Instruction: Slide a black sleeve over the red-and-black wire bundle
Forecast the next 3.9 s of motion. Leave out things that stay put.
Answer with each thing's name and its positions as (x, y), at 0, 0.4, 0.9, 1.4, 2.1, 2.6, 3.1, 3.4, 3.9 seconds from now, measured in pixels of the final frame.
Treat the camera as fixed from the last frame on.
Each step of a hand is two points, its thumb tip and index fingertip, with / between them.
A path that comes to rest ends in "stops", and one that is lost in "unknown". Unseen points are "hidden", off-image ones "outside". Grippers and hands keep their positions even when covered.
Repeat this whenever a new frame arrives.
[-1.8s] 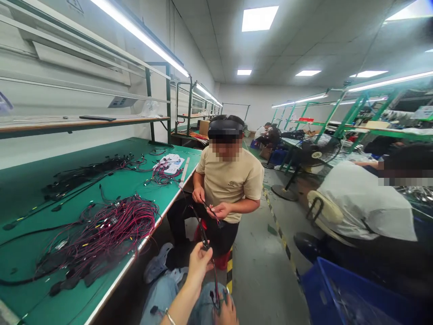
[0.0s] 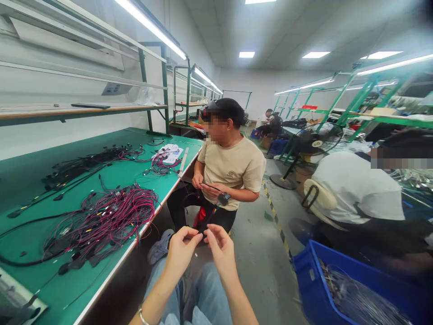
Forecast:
red-and-black wire bundle with black sleeve: (202, 233) (204, 237) (198, 244) (197, 232) (202, 237) (202, 228) (201, 220) (195, 227) (186, 230)
left hand: (202, 235)/(200, 237) (203, 232)/(201, 224) (200, 220)/(200, 229) (199, 224)/(199, 227) (198, 244)/(198, 245) unknown
right hand: (206, 232)/(206, 230) (203, 235)/(206, 240) (199, 238)/(200, 241) (198, 232)/(199, 228) (200, 237)/(200, 241) unknown

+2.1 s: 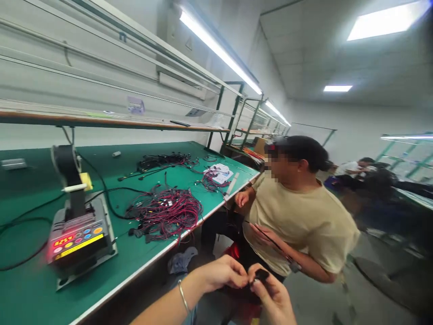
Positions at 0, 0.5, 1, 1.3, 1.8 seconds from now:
red-and-black wire bundle with black sleeve: (253, 281) (252, 269) (252, 260) (243, 263) (231, 260)

